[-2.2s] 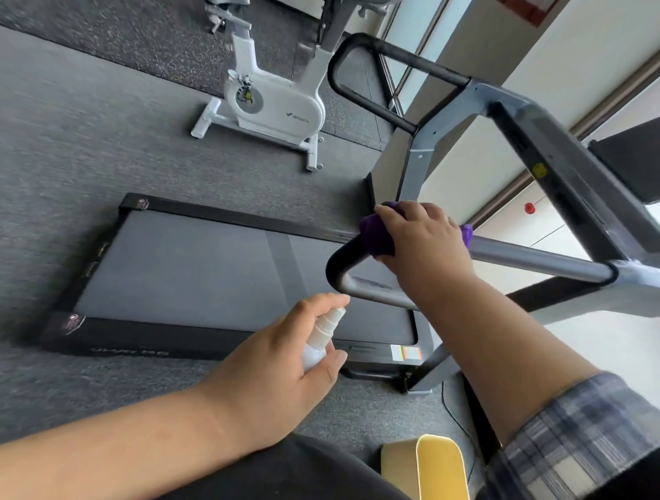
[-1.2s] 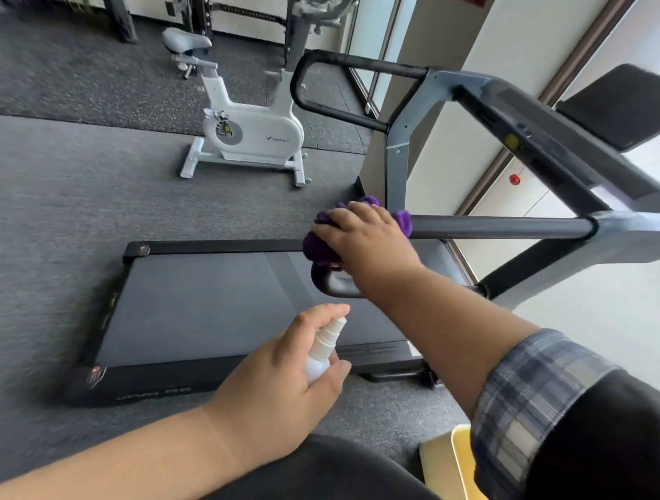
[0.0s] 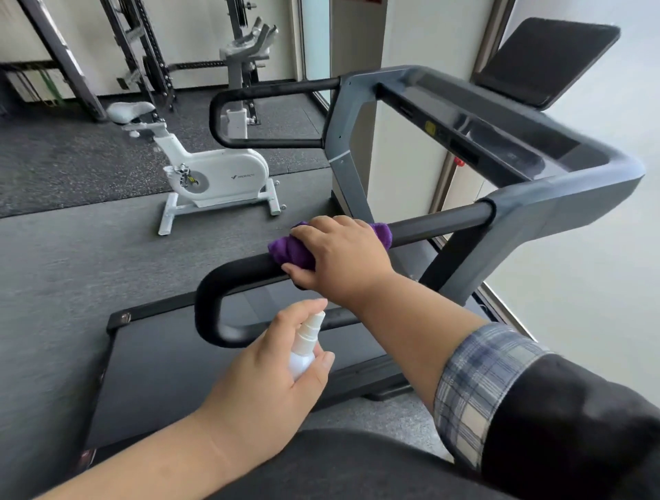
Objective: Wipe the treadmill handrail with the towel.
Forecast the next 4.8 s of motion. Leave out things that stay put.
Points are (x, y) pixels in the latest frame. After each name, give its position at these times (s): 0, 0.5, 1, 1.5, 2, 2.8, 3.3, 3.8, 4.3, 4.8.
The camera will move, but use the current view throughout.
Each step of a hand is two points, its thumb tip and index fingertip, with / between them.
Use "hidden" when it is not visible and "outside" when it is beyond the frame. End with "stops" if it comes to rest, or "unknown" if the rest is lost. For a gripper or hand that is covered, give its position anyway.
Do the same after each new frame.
purple towel: (315, 245) (442, 217) (430, 220) (432, 225) (358, 244) (258, 252) (236, 284) (258, 263) (259, 260) (415, 224)
small white spray bottle: (303, 349) (421, 313) (443, 305) (406, 308) (379, 314) (127, 343) (68, 386) (84, 374) (215, 331) (332, 316)
left hand: (328, 364)/(330, 314) (442, 328)/(442, 277) (460, 316)/(456, 271) (422, 316)/(420, 274) (396, 317)/(392, 275) (164, 338)/(129, 296) (114, 378)/(77, 339) (122, 377)/(98, 331) (245, 343)/(236, 294) (356, 321)/(354, 283)
right hand: (288, 268)/(302, 237) (429, 220)/(433, 208) (384, 241)/(394, 219) (434, 261)/(408, 203) (351, 276)/(332, 219) (195, 310)/(192, 294) (183, 337)/(179, 324) (234, 286)/(255, 237) (239, 278)/(254, 242) (407, 225)/(408, 204)

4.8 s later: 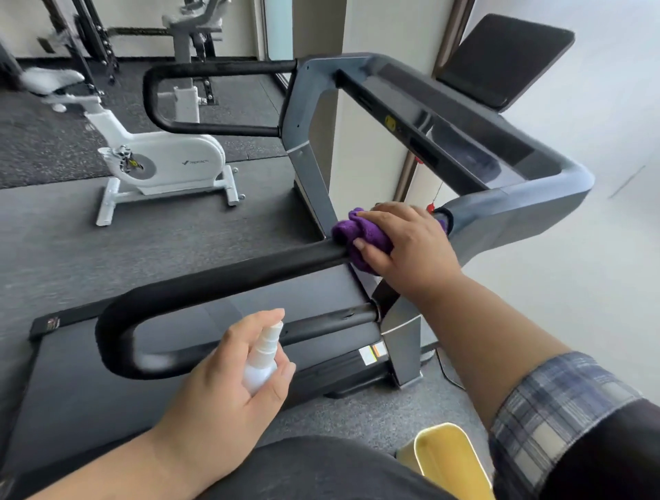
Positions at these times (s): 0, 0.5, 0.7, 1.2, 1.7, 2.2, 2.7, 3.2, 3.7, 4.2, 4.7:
purple towel: (369, 237) (321, 253) (262, 270) (179, 285) (160, 333) (39, 259) (177, 272) (139, 295) (132, 354) (7, 280) (356, 204)
small white spray bottle: (261, 363) (251, 382) (195, 401) (14, 443) outside outside outside outside outside outside (216, 347)
left hand: (293, 363)/(289, 323) (279, 386)/(265, 338) (228, 398)/(207, 350) (59, 417)/(16, 377) outside outside (47, 425)/(28, 364) outside outside (11, 471)/outside (247, 363)/(245, 306)
right hand: (360, 239)/(362, 214) (290, 256)/(294, 237) (216, 285)/(226, 252) (114, 345)/(105, 316) (94, 398)/(101, 379) (23, 272)/(41, 221) (150, 269)/(174, 256) (86, 338)/(96, 308) (64, 430)/(68, 425) (15, 290)/(20, 237) (357, 201)/(370, 169)

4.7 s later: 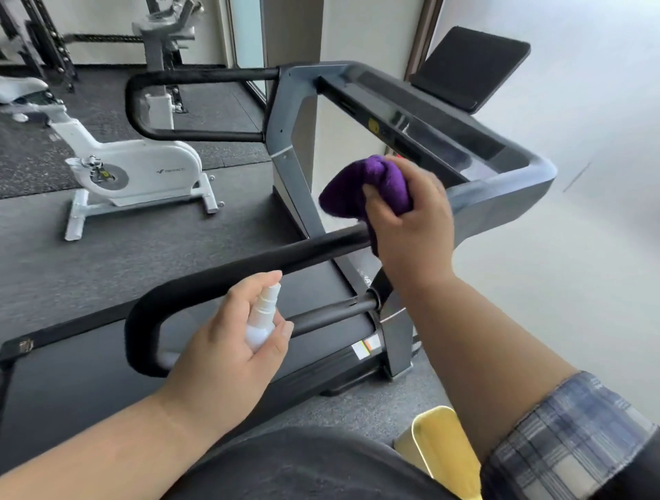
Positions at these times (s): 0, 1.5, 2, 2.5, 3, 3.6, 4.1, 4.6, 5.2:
purple towel: (369, 192) (172, 280) (55, 419) (225, 423) (325, 355) (356, 272) (305, 319) (295, 326) (189, 334)
small white spray bottle: (261, 322) (51, 457) outside (127, 450) (311, 345) (309, 341) (307, 366) (247, 403) (203, 440)
left hand: (289, 335)/(284, 283) (104, 456)/(79, 398) outside/(45, 442) (160, 463)/(157, 402) (336, 358)/(326, 319) (329, 341)/(316, 312) (325, 366)/(309, 336) (269, 401)/(260, 363) (231, 436)/(217, 395)
right hand: (371, 188)/(380, 160) (101, 299)/(126, 266) (81, 442)/(67, 404) (238, 366)/(207, 377) (336, 298)/(286, 327) (349, 292)/(338, 272) (280, 348)/(268, 306) (285, 351)/(274, 311) (172, 349)/(169, 328)

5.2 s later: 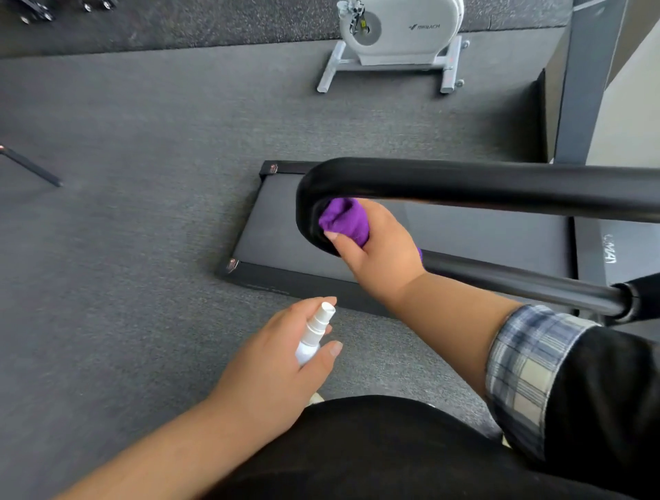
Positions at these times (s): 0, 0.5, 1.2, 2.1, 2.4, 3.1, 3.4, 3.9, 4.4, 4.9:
purple towel: (351, 223) (329, 228) (336, 233) (402, 255) (400, 258) (538, 286) (535, 284) (436, 247) (321, 227) (395, 247)
small white spray bottle: (313, 335) (300, 341) (276, 327) (330, 302) (304, 298) (444, 314) (458, 310) (390, 311) (257, 287) (324, 290)
left hand: (338, 348)/(342, 303) (324, 352)/(329, 309) (299, 340)/(297, 295) (347, 323)/(359, 281) (325, 318)/(339, 285) (465, 340)/(487, 301) (480, 333)/(504, 294) (417, 331)/(427, 286) (275, 308)/(288, 268) (347, 316)/(364, 275)
right hand: (329, 230)/(338, 208) (328, 245)/(331, 205) (301, 242)/(314, 215) (346, 288)/(356, 234) (338, 264)/(348, 221) (513, 308)/(537, 258) (509, 308)/(533, 257) (408, 249)/(420, 217) (294, 244)/(325, 216) (349, 267)/(361, 227)

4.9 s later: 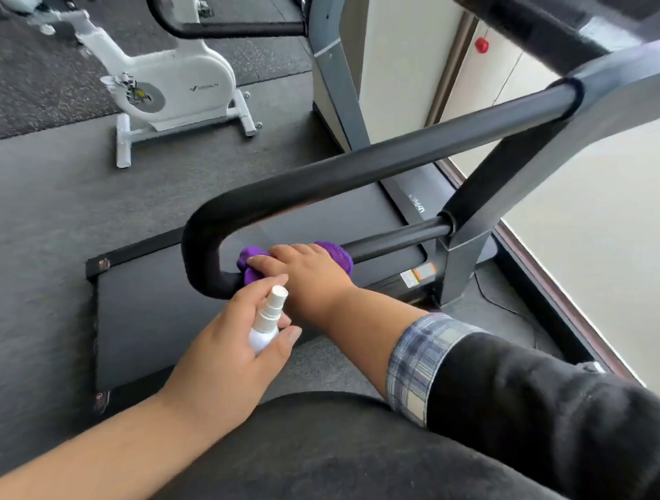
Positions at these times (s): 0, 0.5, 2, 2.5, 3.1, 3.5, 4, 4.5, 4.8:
purple towel: (294, 262) (407, 233) (311, 258) (406, 231) (392, 291) (416, 310) (445, 298) (474, 265) (446, 192)
small white spray bottle: (266, 321) (375, 274) (261, 328) (338, 288) (289, 274) (297, 270) (384, 239) (387, 248) (380, 278)
left hand: (298, 332)/(296, 284) (400, 291)/(396, 239) (286, 339)/(288, 298) (353, 290)/(342, 251) (295, 282)/(282, 250) (304, 276)/(291, 256) (391, 247)/(380, 219) (400, 244)/(383, 221) (391, 274)/(376, 247)
right hand: (264, 302)/(255, 260) (404, 266)/(401, 216) (296, 299)/(287, 254) (409, 259)/(399, 221) (395, 306)/(372, 273) (423, 328)/(386, 301) (450, 317)/(419, 283) (473, 278)/(453, 244) (436, 207)/(434, 167)

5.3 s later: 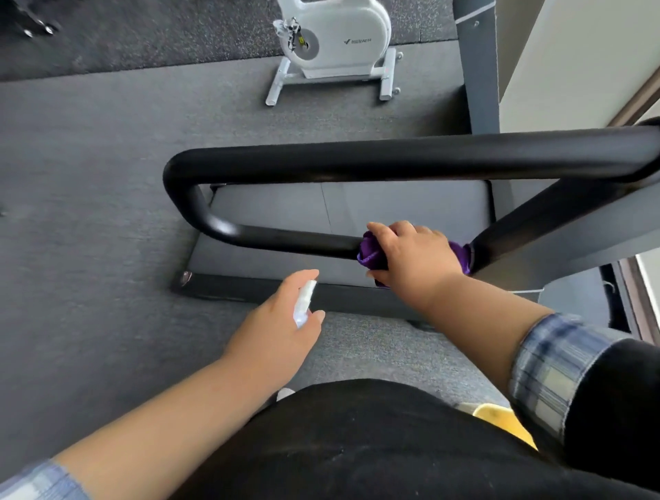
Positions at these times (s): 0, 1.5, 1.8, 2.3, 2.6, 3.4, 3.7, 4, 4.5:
purple towel: (397, 255) (253, 239) (323, 244) (236, 223) (210, 217) (225, 237) (219, 238) (257, 245) (250, 247)
small white spray bottle: (302, 307) (192, 286) (173, 280) (160, 285) (155, 288) (137, 292) (148, 296) (141, 291) (167, 292)
left hand: (318, 312)/(314, 275) (202, 299)/(221, 267) (181, 296)/(200, 265) (165, 302)/(187, 273) (163, 306)/(182, 273) (144, 308)/(164, 274) (164, 310)/(167, 275) (159, 303)/(157, 270) (182, 306)/(184, 271)
right hand: (369, 270)/(373, 221) (240, 258)/(246, 212) (308, 266)/(317, 220) (234, 202)/(244, 190) (212, 198)/(210, 195) (187, 242)/(230, 188) (201, 252)/(225, 222) (246, 258)/(255, 220) (240, 260)/(253, 219)

